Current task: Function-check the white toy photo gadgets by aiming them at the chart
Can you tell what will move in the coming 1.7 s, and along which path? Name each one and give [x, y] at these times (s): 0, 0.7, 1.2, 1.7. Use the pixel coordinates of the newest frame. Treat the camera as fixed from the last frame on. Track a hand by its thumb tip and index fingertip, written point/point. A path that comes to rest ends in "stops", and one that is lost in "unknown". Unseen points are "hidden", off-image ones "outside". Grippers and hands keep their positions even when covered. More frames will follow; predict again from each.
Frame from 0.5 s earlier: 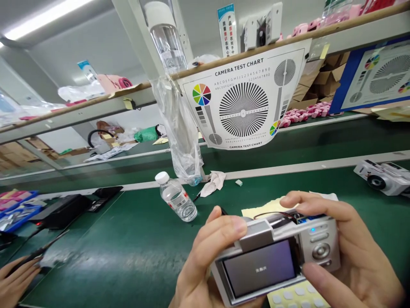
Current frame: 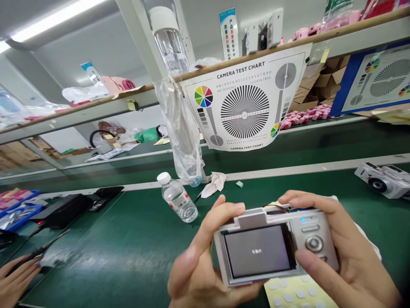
white toy camera with open top and lit screen: [275, 248] [260, 218] [256, 226] [255, 225]
right hand: [291, 241]/[287, 205] [273, 223]/[267, 203] [266, 230]/[261, 213] [263, 229]/[256, 213]

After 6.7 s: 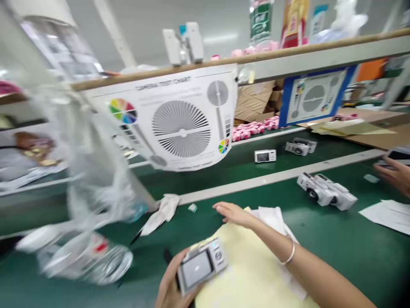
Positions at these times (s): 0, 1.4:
right hand: [213, 211]/[212, 208] [206, 244]/[207, 235]

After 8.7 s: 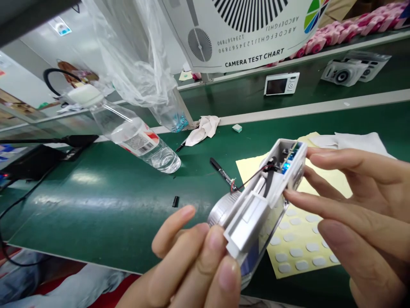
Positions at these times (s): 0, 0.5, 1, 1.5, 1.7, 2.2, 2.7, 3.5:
white toy camera with open top and lit screen: hidden [261, 201] [262, 211] [264, 220] [271, 224] [268, 231] [261, 182] [265, 190]

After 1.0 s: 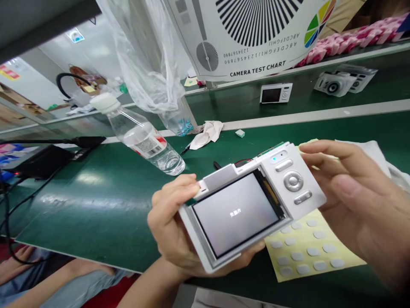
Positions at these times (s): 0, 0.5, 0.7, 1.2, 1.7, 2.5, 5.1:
white toy camera with open top and lit screen: [266, 211] [267, 220] [273, 224] [270, 232] [264, 186] [268, 194] [307, 264]

